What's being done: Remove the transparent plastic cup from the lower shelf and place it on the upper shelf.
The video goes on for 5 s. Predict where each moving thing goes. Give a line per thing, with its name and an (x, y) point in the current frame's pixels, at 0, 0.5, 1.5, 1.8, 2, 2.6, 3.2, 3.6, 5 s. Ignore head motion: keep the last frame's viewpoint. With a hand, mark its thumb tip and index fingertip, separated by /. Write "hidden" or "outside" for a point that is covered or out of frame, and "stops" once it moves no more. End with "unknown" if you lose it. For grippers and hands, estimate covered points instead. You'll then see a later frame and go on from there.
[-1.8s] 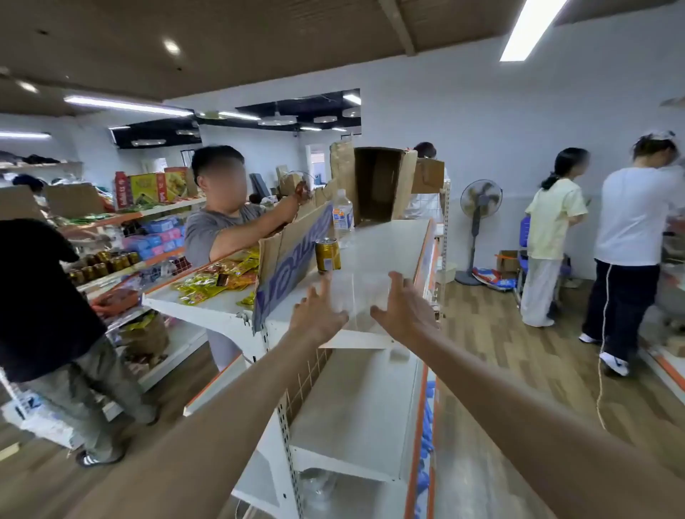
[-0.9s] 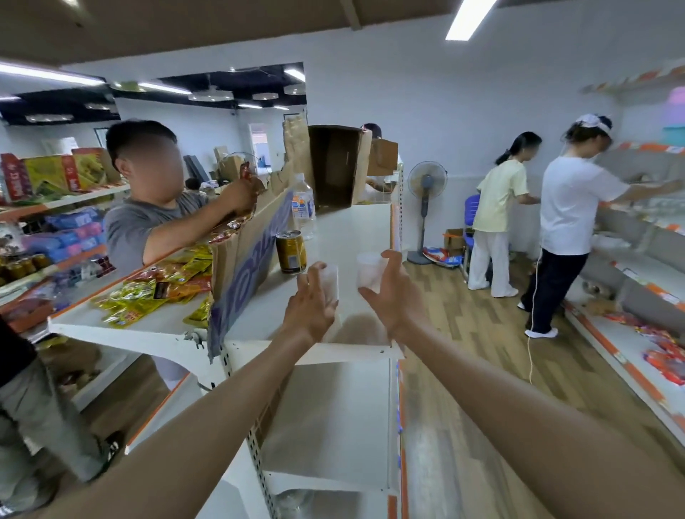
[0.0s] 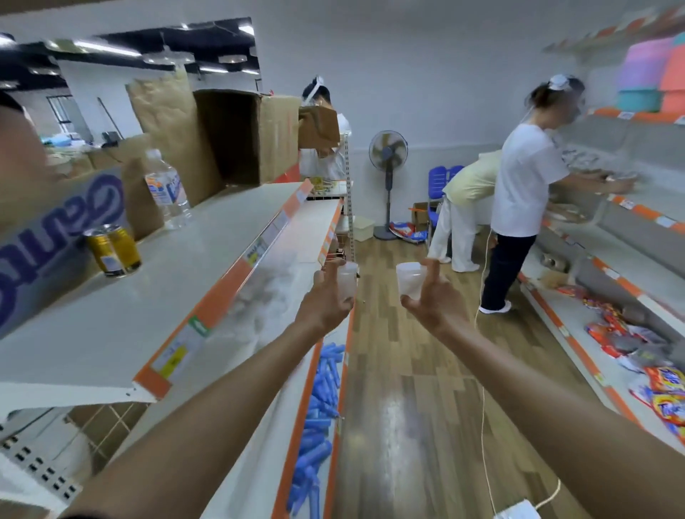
clear plastic cup with red-marked label: (346, 280) (365, 275) (347, 220) (333, 216) (320, 215) (294, 219) (295, 227) (296, 230) (305, 224)
clear plastic cup with red-marked label: (410, 280) (412, 275) (368, 222) (350, 216) (335, 214) (298, 222) stops
left hand: (352, 300)/(344, 263) (377, 292)/(366, 270) (351, 230)/(342, 222) (336, 225)/(327, 218) (324, 225)/(314, 218) (298, 228)/(286, 223) (299, 236)/(285, 230) (302, 236)/(288, 238) (303, 230)/(300, 234)
right hand: (404, 295)/(424, 263) (409, 284)/(423, 263) (367, 225)/(370, 215) (349, 216)/(351, 211) (335, 213)/(336, 208) (303, 223)/(295, 215) (300, 225)/(293, 221) (308, 223)/(304, 220) (307, 230)/(303, 230)

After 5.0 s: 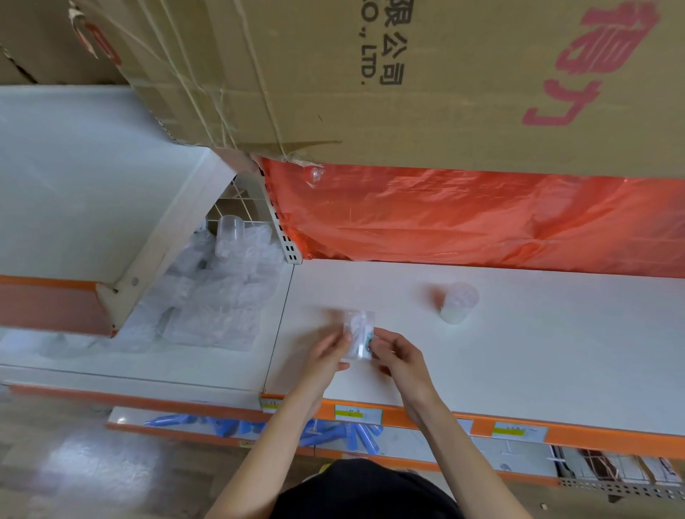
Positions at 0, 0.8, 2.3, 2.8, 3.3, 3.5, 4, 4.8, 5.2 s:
clear plastic cup with red-marked label: (359, 334) (355, 332) (320, 258) stops
clear plastic cup with red-marked label: (458, 303) (458, 303) (458, 303) (458, 303) (458, 303) (458, 303) (458, 303) (424, 309) (376, 338)
left hand: (352, 332)/(353, 327) (343, 329)/(346, 323) (317, 328)/(306, 310) (316, 328)/(306, 309) (317, 328)/(306, 311) (317, 330)/(306, 314) (317, 330)/(306, 317) (351, 349)/(356, 339) (363, 337)/(366, 332)
right hand: (373, 343)/(368, 333) (360, 352)/(364, 333) (316, 274)/(330, 264) (319, 273)/(333, 262) (322, 278)/(336, 261) (332, 297)/(337, 283) (432, 334)/(436, 332) (413, 323)/(435, 315) (369, 354)/(388, 340)

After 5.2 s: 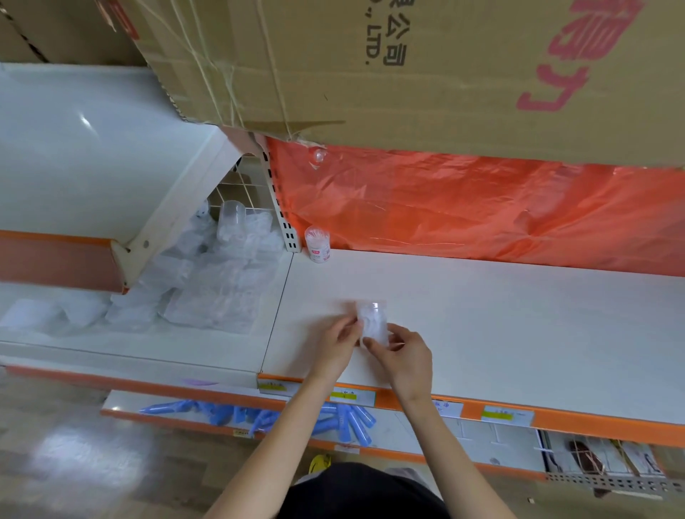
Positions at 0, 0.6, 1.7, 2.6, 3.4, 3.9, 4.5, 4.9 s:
clear plastic cup with red-marked label: (372, 323) (365, 323) (357, 322) (361, 321) (351, 259) (347, 246) stops
left hand: (360, 321)/(363, 318) (350, 319)/(353, 316) (359, 327)/(359, 319) (353, 325)/(355, 313) (325, 313)/(315, 301) stops
right hand: (366, 337)/(384, 326) (374, 340)/(367, 329) (366, 342)/(365, 331) (359, 343)/(360, 329) (347, 277)/(361, 266) (342, 260)/(357, 252) (341, 260)/(356, 253) (342, 268)/(364, 255)

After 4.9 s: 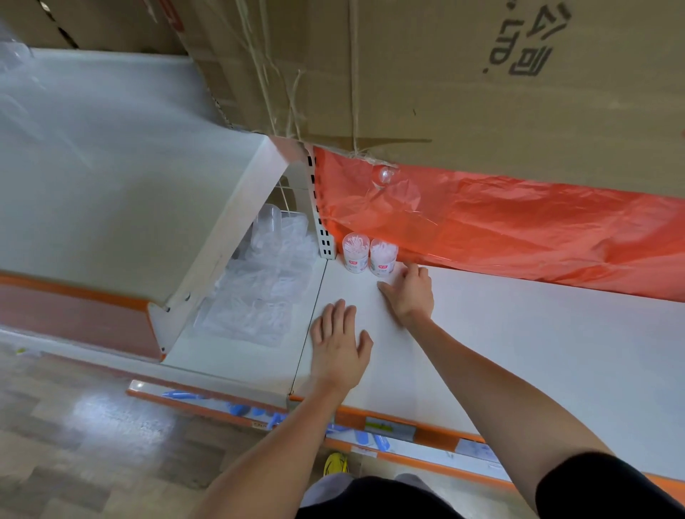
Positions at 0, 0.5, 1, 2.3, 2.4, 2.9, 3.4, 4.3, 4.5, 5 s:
clear plastic cup with red-marked label: hidden hidden hidden hidden hidden (141, 225) (136, 221) (137, 273) (179, 306) (286, 340)
clear plastic cup with red-marked label: hidden hidden hidden hidden hidden (178, 247) (165, 262) (194, 293) (247, 321) (363, 351)
left hand: (361, 334)/(350, 314) (364, 339)/(347, 312) (314, 354)/(307, 330) (97, 285)/(98, 265) (90, 274)/(98, 253) (116, 228)/(140, 201) (114, 229)/(129, 204) (130, 297)/(132, 250) (173, 328)/(176, 284) (277, 360)/(281, 319)
right hand: (380, 281)/(404, 267) (398, 346)/(408, 322) (355, 344)/(359, 319) (216, 257)/(187, 218) (216, 255)/(189, 217) (194, 264)/(200, 227) (173, 275)/(187, 238) (205, 309)/(221, 267) (255, 333)/(271, 296) (365, 363)/(382, 330)

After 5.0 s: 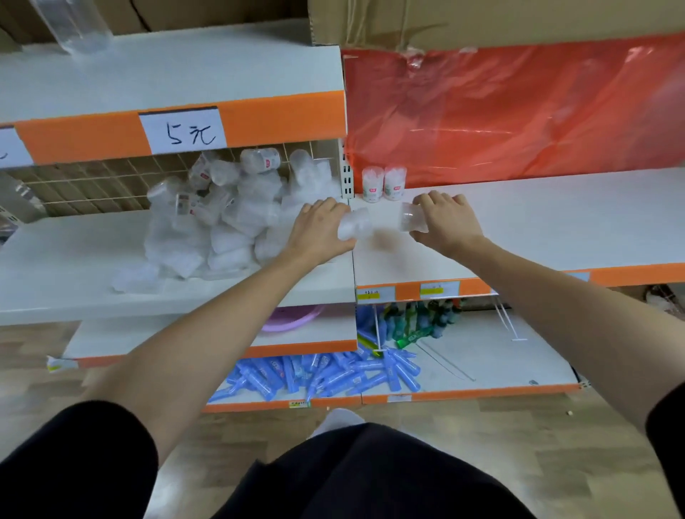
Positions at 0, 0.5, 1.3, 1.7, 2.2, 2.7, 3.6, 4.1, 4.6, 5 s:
clear plastic cup with red-marked label: (354, 224) (398, 221) (414, 216) (408, 217) (414, 220) (423, 230) (422, 220) (421, 221) (420, 220) (427, 217)
clear plastic cup with red-marked label: (413, 217) (461, 216) (477, 210) (481, 208) stops
left hand: (352, 238)/(345, 211) (396, 232)/(390, 209) (416, 228)/(401, 214) (415, 231)/(396, 216) (427, 229)/(398, 219) (418, 226)/(411, 231) (418, 221)/(413, 225) (414, 220)/(414, 226) (407, 221)/(418, 222) (390, 244)/(386, 237)
right hand: (414, 231)/(420, 205) (457, 227)/(468, 204) (476, 218)/(484, 199) (474, 223)/(488, 193) (429, 220)/(430, 227) (430, 221)/(430, 222) (431, 232)/(429, 228) (435, 234)/(434, 227) (428, 239)/(423, 231) (426, 235)/(426, 229)

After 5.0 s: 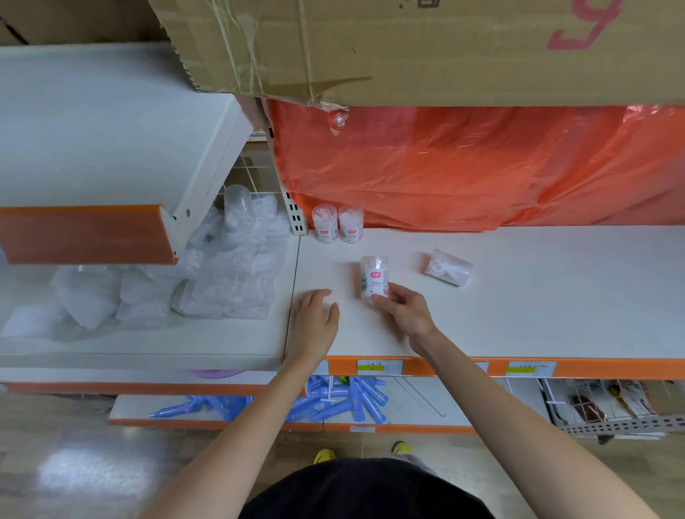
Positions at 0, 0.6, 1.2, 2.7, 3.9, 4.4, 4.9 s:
clear plastic cup with red-marked label: (375, 278) (380, 226) stops
clear plastic cup with red-marked label: (448, 268) (448, 268) (448, 268) (410, 282) (362, 299) stops
left hand: (332, 305)/(330, 293) (339, 314)/(332, 300) (338, 315)/(331, 300) (339, 320)/(333, 300) (352, 304)/(353, 302) (358, 308)/(360, 304) (347, 308)/(348, 304)
right hand: (372, 300)/(377, 287) (375, 242)/(390, 234) (375, 238)/(383, 233) (413, 287)/(427, 285) (374, 316)/(374, 308) (360, 322)/(372, 309) (365, 321)/(367, 308)

